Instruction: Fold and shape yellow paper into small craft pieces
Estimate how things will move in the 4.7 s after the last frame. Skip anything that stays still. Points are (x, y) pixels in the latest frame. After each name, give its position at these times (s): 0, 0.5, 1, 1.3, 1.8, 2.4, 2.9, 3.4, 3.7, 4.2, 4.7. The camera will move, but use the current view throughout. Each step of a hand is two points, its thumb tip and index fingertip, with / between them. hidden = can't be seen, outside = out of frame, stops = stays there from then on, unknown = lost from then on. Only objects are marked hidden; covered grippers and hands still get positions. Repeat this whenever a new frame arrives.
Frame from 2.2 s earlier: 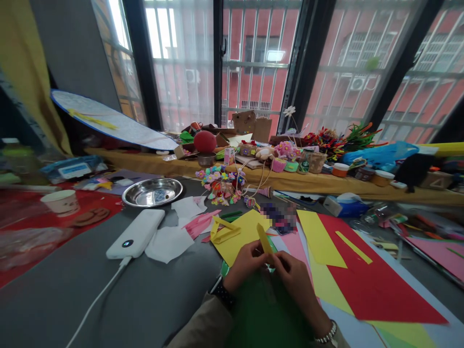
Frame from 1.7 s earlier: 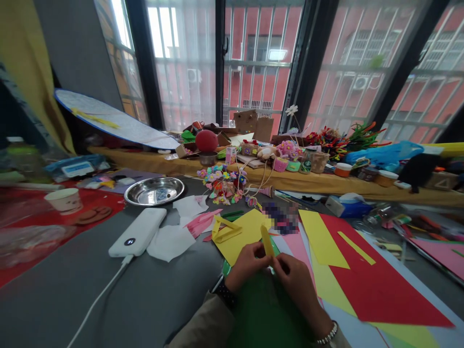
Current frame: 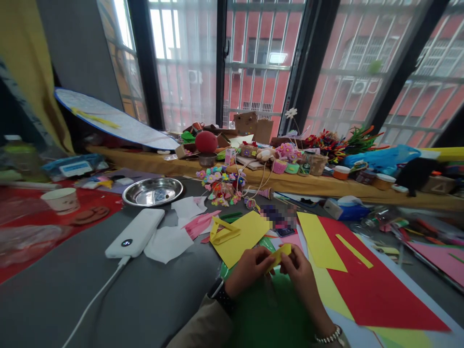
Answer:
narrow folded yellow paper strip: (278, 257) (278, 254) (275, 255) (270, 255) (264, 253) (263, 254) (263, 252) (262, 250) (260, 248) stops
left hand: (275, 257)/(274, 265) (272, 254)/(276, 251) (271, 256)/(272, 251) (270, 257)/(266, 244) (272, 257)/(264, 243) (270, 256)/(267, 254) (268, 253)/(264, 250) (267, 247)/(263, 251) (265, 244)/(262, 249) (262, 238)/(258, 244) (261, 237)/(257, 243)
right hand: (282, 253)/(282, 253) (285, 252)/(283, 250) (281, 254)/(278, 251) (276, 255)/(276, 260) (275, 256)/(274, 265) (276, 257)/(273, 259) (275, 262)/(269, 255) (274, 258)/(270, 258) (275, 256)/(274, 259) (278, 257)/(278, 253) (279, 258)/(276, 260)

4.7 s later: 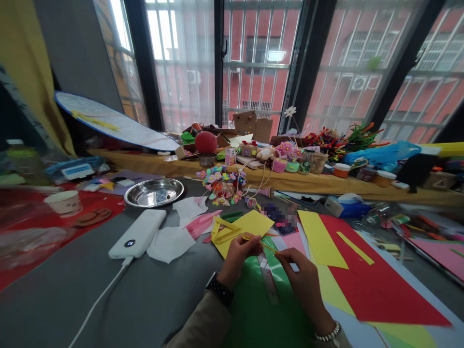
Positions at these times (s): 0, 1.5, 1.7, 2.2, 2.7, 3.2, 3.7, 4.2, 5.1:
narrow folded yellow paper strip: (261, 244) (230, 220) stops
yellow paper sheet: (242, 233) (242, 233) (242, 233) (243, 235) (242, 234) (242, 233) (242, 233) (239, 229) (285, 237)
small metal ruler: (268, 278) (268, 278) (268, 279) (253, 265) stops
left hand: (262, 236)/(258, 242) (268, 255)/(271, 245) (262, 256)/(259, 237) (250, 248)/(251, 236) (250, 248)/(251, 240) (250, 249)/(251, 244) (249, 247)/(251, 241) (247, 240)/(249, 239) (253, 235)/(250, 224)
right hand: (280, 256)/(277, 258) (278, 258)/(272, 256) (278, 258)/(273, 256) (277, 259)/(272, 258) (277, 260)/(271, 259) (275, 261)/(269, 260) (275, 261)/(268, 258) (274, 261)/(268, 258) (293, 248)/(294, 251)

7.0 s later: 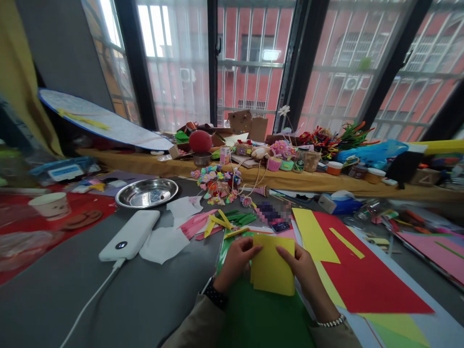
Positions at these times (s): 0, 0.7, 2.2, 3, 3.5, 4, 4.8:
yellow paper sheet: (273, 265) (275, 266) (275, 264) (276, 267) (268, 297) (268, 288) (276, 256)
right hand: (279, 246)/(277, 246) (280, 246)/(277, 247) (285, 244)/(282, 246) (287, 243)/(294, 253) (268, 259)/(274, 264) (274, 257)/(273, 259) (291, 242)/(288, 247)

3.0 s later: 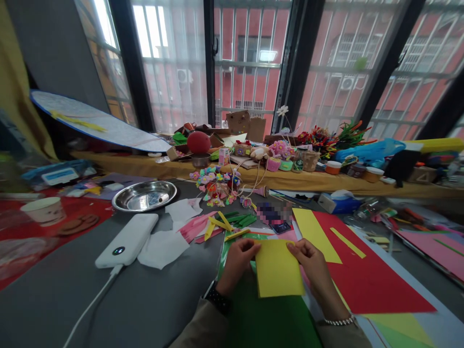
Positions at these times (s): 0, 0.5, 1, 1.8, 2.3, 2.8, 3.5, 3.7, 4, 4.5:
yellow paper sheet: (278, 269) (271, 299) (270, 290) (278, 257) (269, 250) (266, 245) (270, 236) (269, 235) (273, 232) (272, 231)
left hand: (261, 244)/(261, 248) (269, 261)/(270, 262) (264, 254)/(266, 256) (262, 246)/(263, 251) (256, 243)/(256, 251) (251, 239)/(251, 243) (257, 245)/(256, 248) (256, 242)/(255, 246) stops
right hand: (289, 244)/(296, 254) (270, 261)/(276, 266) (276, 259)/(275, 260) (293, 243)/(289, 248) (286, 247)/(281, 248) (283, 249)/(283, 255) (285, 246)/(286, 255) (284, 247)/(284, 252) (286, 246)/(288, 253) (283, 247)/(285, 254)

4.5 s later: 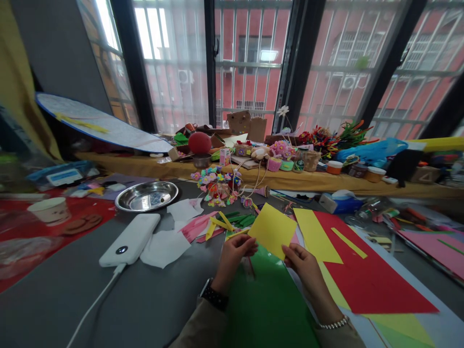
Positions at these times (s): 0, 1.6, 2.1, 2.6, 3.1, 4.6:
yellow paper sheet: (273, 231) (277, 240) (278, 241) (277, 239) (275, 236) (268, 240)
left hand: (257, 240)/(257, 243) (256, 239)/(257, 242) (258, 241)/(260, 246) (256, 241)/(255, 247) (253, 237)/(255, 239) (274, 255)/(275, 250)
right hand: (283, 247)/(286, 254) (282, 248)/(283, 254) (283, 248)/(282, 251) (281, 250)/(284, 262) (286, 247)/(293, 260) (281, 249)/(282, 252)

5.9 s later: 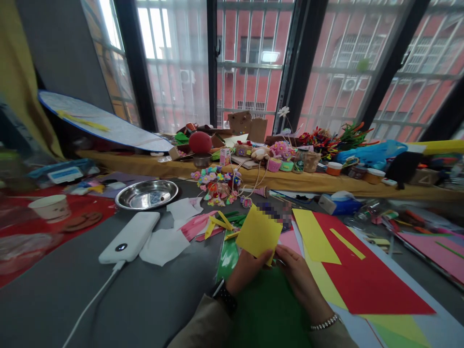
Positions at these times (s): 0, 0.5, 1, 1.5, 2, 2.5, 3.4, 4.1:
yellow paper sheet: (260, 234) (266, 240) (264, 238) (270, 232) (268, 238) (260, 235) (273, 234) (269, 242)
right hand: (278, 248)/(272, 246) (288, 243)/(285, 241) (287, 243)/(285, 237) (271, 257)/(270, 251) (265, 259)/(267, 265) (266, 259)/(267, 266) (275, 254)/(276, 261) (268, 263)/(268, 269)

